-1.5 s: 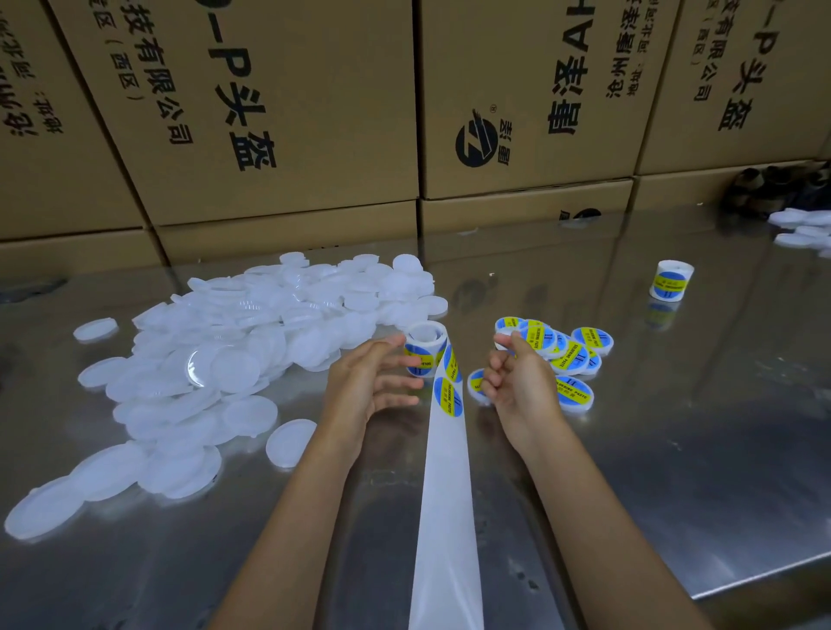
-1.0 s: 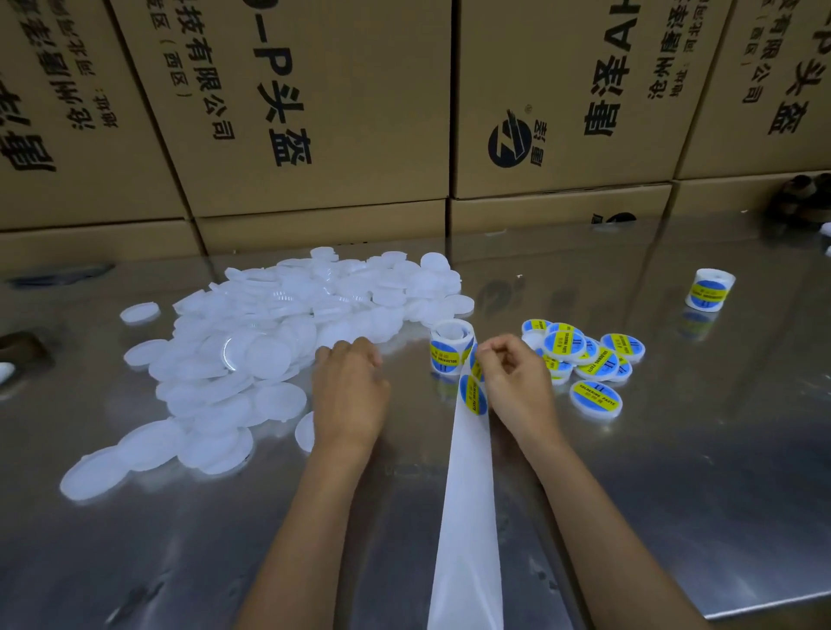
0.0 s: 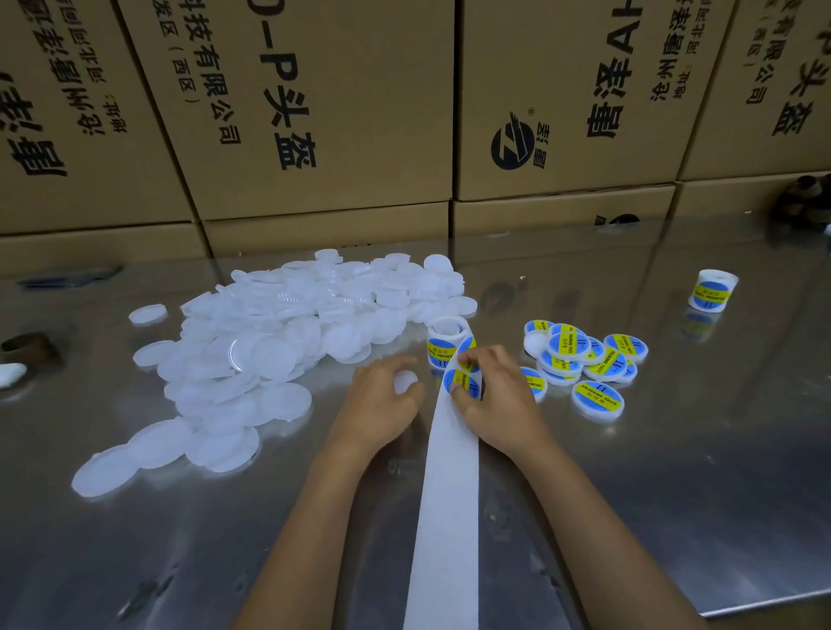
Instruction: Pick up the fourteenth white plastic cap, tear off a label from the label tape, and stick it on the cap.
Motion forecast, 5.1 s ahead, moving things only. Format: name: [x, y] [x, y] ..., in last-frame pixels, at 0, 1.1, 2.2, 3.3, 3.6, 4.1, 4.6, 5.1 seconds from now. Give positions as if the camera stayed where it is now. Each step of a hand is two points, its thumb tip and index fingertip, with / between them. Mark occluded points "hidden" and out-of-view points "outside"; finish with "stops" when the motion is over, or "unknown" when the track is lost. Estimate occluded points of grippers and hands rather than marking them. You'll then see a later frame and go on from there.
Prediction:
white plastic cap: [405, 382] [396, 357] [397, 363] [420, 345] [442, 348] [450, 351] [448, 348] [439, 347]
round blue and yellow label: [461, 383] [428, 406] [425, 403] [461, 351] [457, 351] [455, 353] [449, 349] [440, 347]
left hand: [413, 381]/[415, 356] [428, 379]/[404, 339] [426, 374]/[410, 350] [404, 331]/[430, 315] [421, 336]/[455, 321] [434, 335]/[464, 324] [444, 340]/[466, 322] [439, 355]/[452, 320]
right hand: [457, 384]/[460, 361] [437, 405]/[435, 383] [436, 397]/[439, 390] [453, 355]/[474, 338] [447, 355]/[468, 336] [441, 358]/[466, 340] [442, 353]/[472, 340] [464, 340]/[461, 367]

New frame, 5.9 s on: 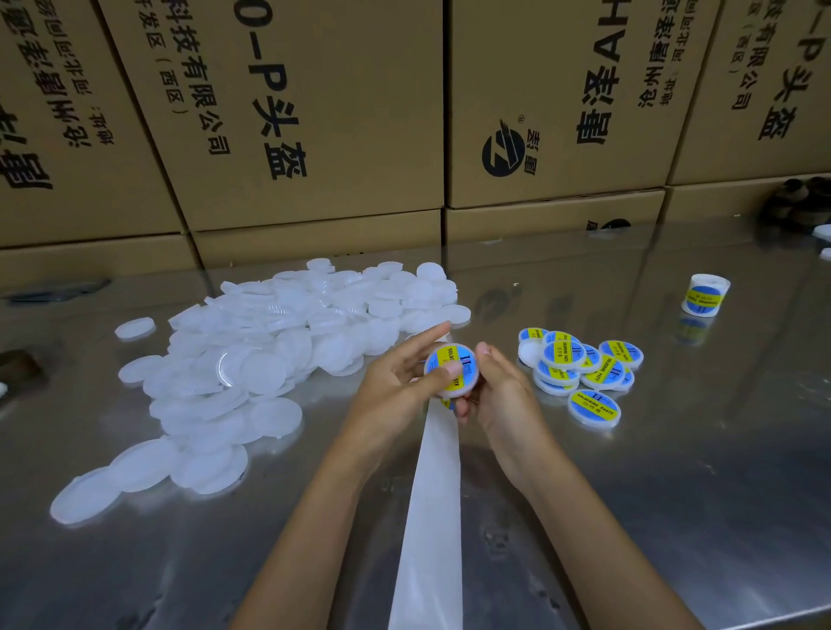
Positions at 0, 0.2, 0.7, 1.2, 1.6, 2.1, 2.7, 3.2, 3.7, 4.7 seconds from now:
white plastic cap: [451, 369] [454, 368] [437, 362] [440, 364] [419, 372] [435, 369] [439, 367] [428, 375] [433, 370] [494, 368]
round blue and yellow label: [451, 369] [454, 368] [437, 362] [440, 364] [419, 372] [435, 369] [439, 367] [428, 375] [434, 370] hidden
left hand: [453, 361]/[451, 327] [463, 378]/[456, 340] [420, 335]/[427, 340] [459, 380]/[449, 341] [433, 348]/[406, 358] [422, 354]/[432, 345] [448, 386]/[442, 341] [445, 357]/[424, 355] [427, 362]/[438, 337] [356, 370]/[344, 358]
right hand: [475, 344]/[457, 369] [479, 336]/[452, 359] [437, 355]/[444, 392] [466, 346]/[434, 377] [436, 360]/[426, 389] [451, 355]/[440, 384] [458, 352]/[434, 380] [453, 343]/[436, 399] [448, 357]/[450, 395] [507, 370]/[499, 367]

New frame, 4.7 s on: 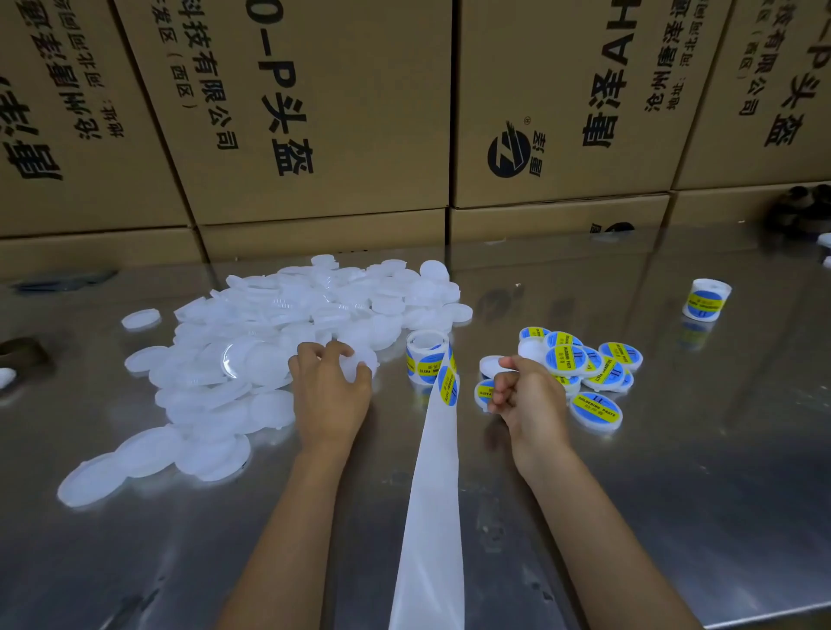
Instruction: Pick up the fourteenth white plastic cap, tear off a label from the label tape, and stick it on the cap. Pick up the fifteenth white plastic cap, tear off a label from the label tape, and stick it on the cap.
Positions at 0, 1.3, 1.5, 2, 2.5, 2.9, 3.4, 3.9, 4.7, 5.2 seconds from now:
white plastic cap: [360, 364] [427, 353] [435, 355] [414, 353] [401, 353] [408, 346] [451, 355] [457, 358] [452, 348] [455, 367]
roll of label tape: [427, 356] [424, 383] [424, 385] [422, 377] [414, 368] [406, 359] [394, 345] stops
round blue and yellow label: [448, 384] [456, 391] [457, 393] [453, 385] [464, 372] [461, 361] [462, 355] [463, 357] [454, 348] [455, 367]
left hand: [358, 365]/[347, 352] [421, 344]/[420, 365] [427, 344]/[435, 356] [405, 341]/[405, 352] [396, 346]/[393, 362] [404, 339]/[402, 313] [430, 361]/[457, 326] [435, 363]/[459, 328] [433, 352]/[453, 316] [452, 371]/[456, 339]
right hand: [507, 369]/[500, 365] [445, 389]/[457, 365] [445, 390]/[452, 377] [440, 387]/[449, 378] [456, 376]/[462, 373] [457, 364]/[457, 356] [450, 356]/[464, 346] [445, 358]/[463, 350] [441, 350]/[466, 365] [476, 340]/[486, 384]

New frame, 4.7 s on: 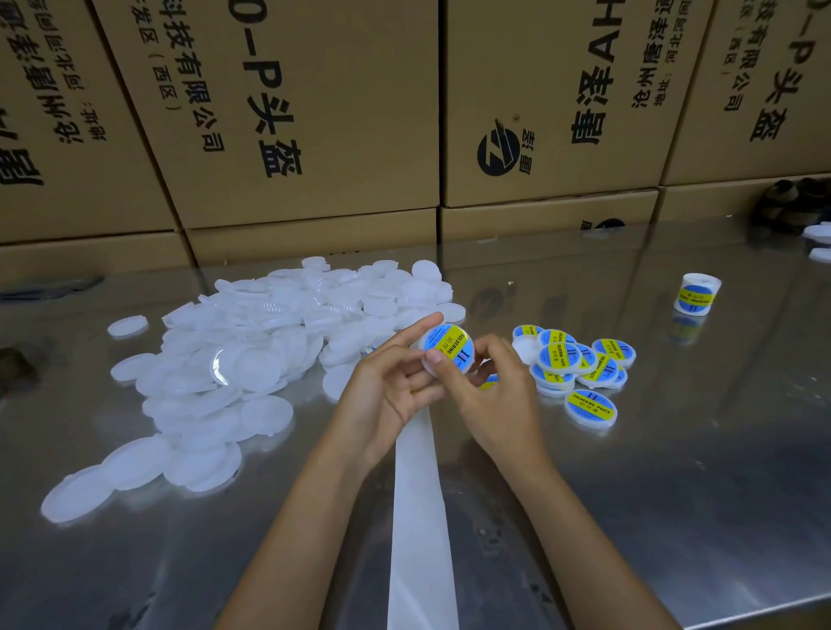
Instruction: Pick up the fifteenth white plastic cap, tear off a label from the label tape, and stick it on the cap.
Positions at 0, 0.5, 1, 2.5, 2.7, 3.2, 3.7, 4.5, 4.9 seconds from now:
white plastic cap: [445, 349] [448, 368] [432, 356] [435, 366] [437, 365] [421, 362] [412, 364] [440, 363] [428, 359]
round blue and yellow label: [447, 349] [448, 368] [432, 356] [435, 366] [437, 365] [421, 362] [412, 364] [440, 363] [428, 359]
left hand: [426, 354]/[445, 316] [446, 372]/[448, 340] [426, 354]/[424, 329] [423, 342]/[435, 338] [442, 355]/[439, 338] [417, 343]/[407, 344] [425, 343]/[404, 347] [445, 387]/[444, 336] [444, 378]/[429, 335]
right hand: [434, 351]/[460, 365] [469, 340]/[480, 385] [426, 356]/[438, 385] [453, 345]/[429, 366] [458, 344]/[435, 368] [428, 360]/[427, 395] [417, 367]/[441, 399] [455, 350]/[438, 382] [455, 343]/[442, 394]

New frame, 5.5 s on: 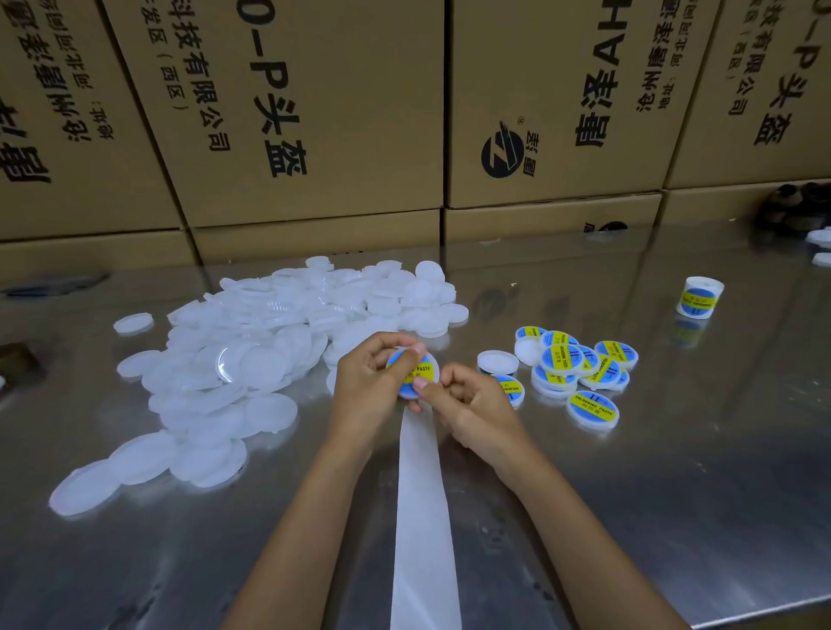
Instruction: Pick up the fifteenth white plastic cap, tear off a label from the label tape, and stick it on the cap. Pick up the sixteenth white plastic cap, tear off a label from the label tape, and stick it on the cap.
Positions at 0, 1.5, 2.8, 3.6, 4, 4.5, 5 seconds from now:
white plastic cap: [496, 362] [488, 354] [567, 344] stops
white plastic cap: hidden hidden [392, 384] [421, 359] [411, 365] [411, 389] [407, 367]
roll of label tape: hidden [391, 359] [442, 357] [455, 353] [432, 349] [427, 350] [421, 351]
round blue and yellow label: hidden [416, 382] hidden [469, 375] [450, 385] [443, 390] [425, 403]
pile of labeled white caps: [574, 360] [576, 359] [642, 352] stops
left hand: [417, 347]/[417, 349] [356, 375]/[364, 355] [401, 384]/[381, 368] [426, 370]/[418, 339] [410, 376]/[411, 345] [422, 364]/[434, 376] [422, 370]/[420, 391]
right hand: [415, 379]/[440, 404] [462, 375]/[470, 354] [455, 363]/[447, 347] [460, 379]/[469, 349] [434, 397]/[449, 368] [430, 400]/[439, 387] [413, 404]/[438, 386]

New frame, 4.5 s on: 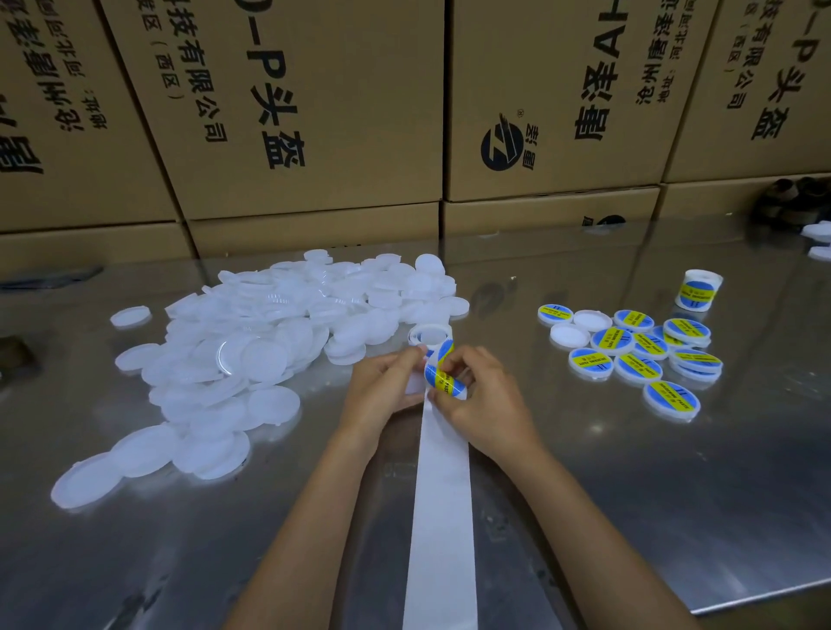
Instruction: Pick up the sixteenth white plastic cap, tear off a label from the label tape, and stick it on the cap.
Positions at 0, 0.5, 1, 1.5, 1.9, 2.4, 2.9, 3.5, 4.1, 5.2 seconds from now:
white plastic cap: [414, 381] [410, 359] [415, 361] [408, 360] [410, 360] [409, 359] [385, 345] [449, 346] [452, 350] [442, 346]
round blue and yellow label: [445, 382] [428, 395] [432, 396] [424, 400] [429, 398] [437, 395] [453, 365] [456, 354] [455, 353] [443, 346]
left hand: [425, 356]/[437, 368] [426, 362]/[423, 383] [436, 368]/[432, 391] [425, 367]/[429, 386] [429, 369]/[435, 386] [431, 369]/[433, 380] [378, 355]/[391, 326] [439, 351]/[453, 315] [444, 347]/[455, 315] [429, 347]/[437, 317]
right hand: [433, 392]/[442, 378] [416, 395]/[441, 378] [420, 399]/[451, 390] [426, 399]/[443, 386] [433, 396]/[445, 388] [441, 387]/[451, 384] [448, 370]/[457, 346] [454, 351]/[460, 340] [452, 353]/[462, 341] [452, 352]/[459, 321]

